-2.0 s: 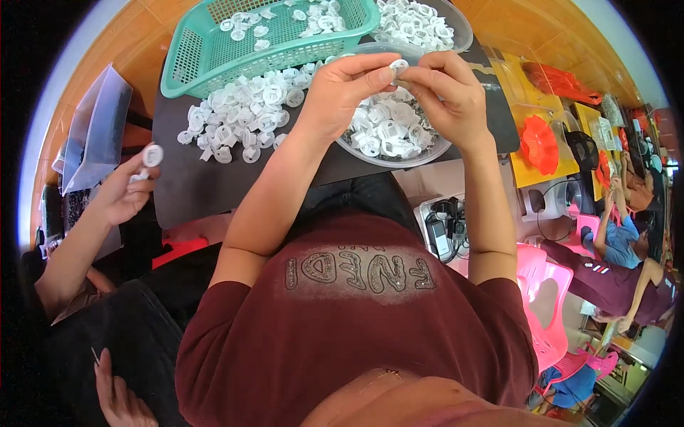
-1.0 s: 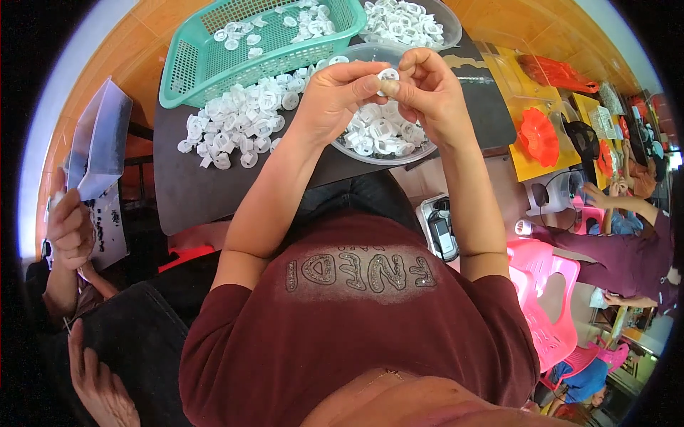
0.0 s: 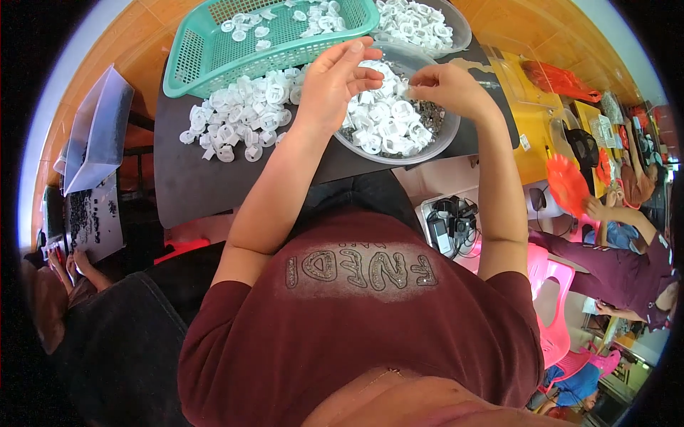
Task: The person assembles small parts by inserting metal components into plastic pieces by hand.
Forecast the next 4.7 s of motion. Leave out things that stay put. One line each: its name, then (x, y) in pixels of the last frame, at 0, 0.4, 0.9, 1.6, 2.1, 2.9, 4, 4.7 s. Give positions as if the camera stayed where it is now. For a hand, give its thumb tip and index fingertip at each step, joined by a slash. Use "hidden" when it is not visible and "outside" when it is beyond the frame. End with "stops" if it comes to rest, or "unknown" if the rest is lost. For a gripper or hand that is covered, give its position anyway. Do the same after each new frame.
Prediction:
white round plastic piece: hidden (400, 83) (408, 78) (392, 65) (371, 46) (368, 45) (397, 64) (393, 66)
small metal clip: hidden hidden hidden hidden hidden (350, 93) (394, 71) (390, 72)
left hand: (355, 46)/(368, 43) (376, 58)/(386, 55) (395, 78)/(404, 71) (384, 71)/(389, 56) (353, 47)/(369, 36) (348, 45)/(367, 38) (385, 75)/(391, 55) (377, 73)/(390, 55)
right hand: (415, 86)/(418, 82) (414, 94)/(416, 88) (422, 77)/(414, 73) (423, 80)/(421, 78) (368, 79)/(375, 74) (363, 98)/(362, 88) (405, 82)/(405, 73) (399, 84)/(402, 75)

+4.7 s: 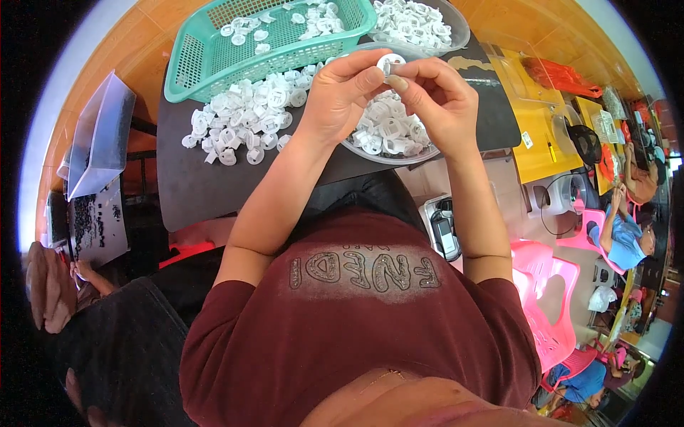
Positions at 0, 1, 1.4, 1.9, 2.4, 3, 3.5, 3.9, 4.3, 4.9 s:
white round plastic piece: (390, 66) (391, 74) (394, 72) (425, 29) hidden hidden hidden hidden hidden hidden
white round plastic piece: hidden hidden hidden hidden (376, 70) (394, 62) (380, 56) (382, 58) (384, 60) (391, 66)
left hand: (374, 73)/(387, 54) (378, 82)/(389, 62) (377, 74)/(390, 58) (363, 52)/(371, 35) (343, 45)/(356, 38) (384, 69)/(387, 48) (365, 55)/(376, 46) (368, 57)/(380, 48) (366, 57)/(381, 50) (375, 62)/(390, 55)
right hand: (397, 84)/(400, 74) (398, 76)/(406, 72) (404, 71)/(403, 58) (419, 36)/(420, 27) (387, 74)/(392, 68) (408, 68)/(403, 75) (422, 81)/(419, 79) (423, 73)/(425, 74) (391, 81)/(393, 75) (401, 85)/(402, 82)

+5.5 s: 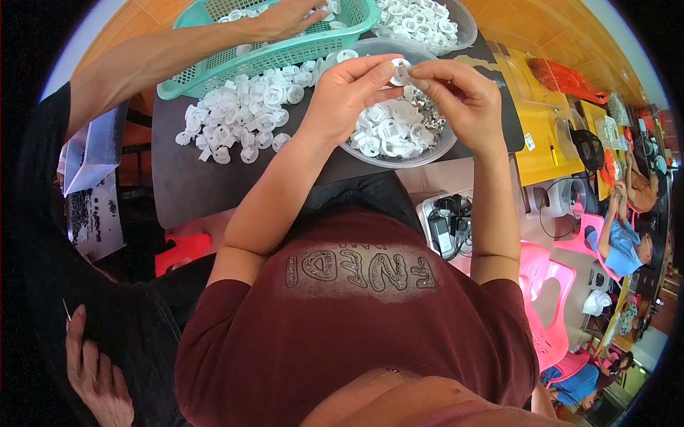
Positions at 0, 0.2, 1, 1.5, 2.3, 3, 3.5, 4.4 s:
white round plastic piece: (400, 72) (403, 75) (404, 80) (401, 77) (404, 84) (436, 10) hidden hidden
left hand: (384, 67)/(400, 61) (388, 72)/(402, 65) (388, 74)/(400, 67) (384, 72)/(399, 64) (387, 73)/(402, 70) (361, 49)/(377, 46) (358, 49)/(376, 48) (382, 63)/(383, 48)
right hand: (424, 83)/(419, 73) (421, 89)/(416, 78) (420, 96)/(413, 86) (409, 90)/(409, 83) (409, 86)/(414, 75) (440, 26)/(444, 14) (403, 67)/(404, 61) (417, 52)/(403, 52)

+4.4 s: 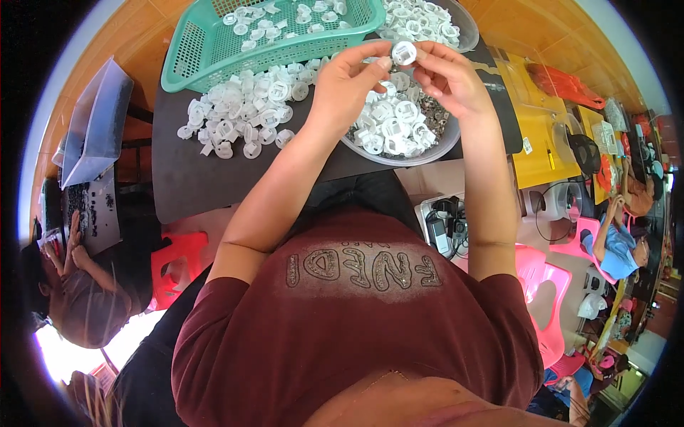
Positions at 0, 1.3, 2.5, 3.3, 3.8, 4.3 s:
white round plastic piece: (404, 53) (401, 62) (396, 61) (408, 69) (412, 75) (415, 74)
left hand: (387, 62)/(389, 48) (390, 64)/(398, 53) (376, 57)/(392, 53) (392, 70)/(405, 59) (398, 75)/(411, 63) (402, 81)/(411, 67)
right hand: (421, 53)/(407, 53) (437, 70)/(431, 65) (408, 87)/(409, 76) (416, 84)/(417, 73) (419, 89)/(422, 78) (417, 88)/(418, 83)

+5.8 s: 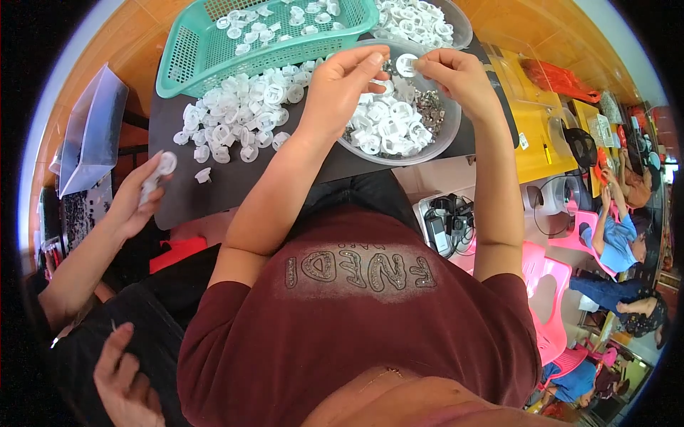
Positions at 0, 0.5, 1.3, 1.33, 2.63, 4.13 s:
white round plastic piece: (407, 65) (402, 72) (396, 63) (397, 64) (389, 58) (402, 69)
left hand: (375, 55)/(385, 51) (390, 66)/(401, 62) (383, 65)/(394, 51) (383, 65)/(394, 52) (370, 54)/(388, 49) (389, 75)/(399, 58)
right hand: (419, 65)/(421, 70) (420, 68)/(418, 73) (439, 61)/(439, 59) (436, 66)/(436, 61) (406, 69)/(409, 63) (414, 85)/(411, 75)

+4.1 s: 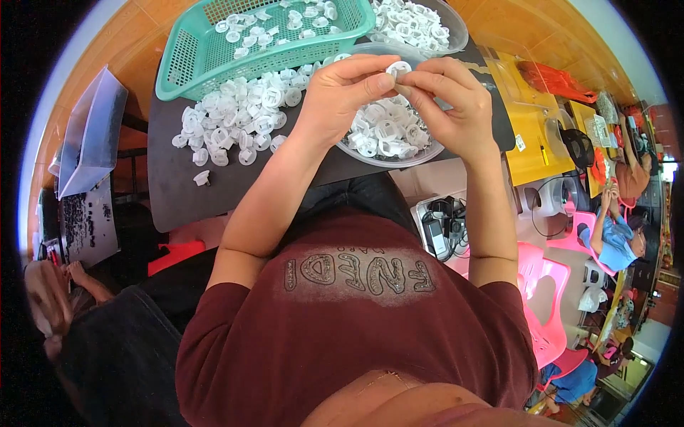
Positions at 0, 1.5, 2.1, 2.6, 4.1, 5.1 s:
white round plastic piece: hidden hidden (394, 82) (400, 69) (387, 60) (396, 63)
left hand: (385, 78)/(395, 62) (372, 62)/(391, 61) (350, 52)/(367, 49) (390, 68)/(396, 62) (369, 52)/(384, 52) (385, 71)/(389, 54)
right hand: (410, 88)/(407, 78) (398, 79)/(397, 64) (397, 75)/(402, 73) (408, 61)/(405, 64) (404, 72)/(405, 65) (410, 78)/(406, 64)

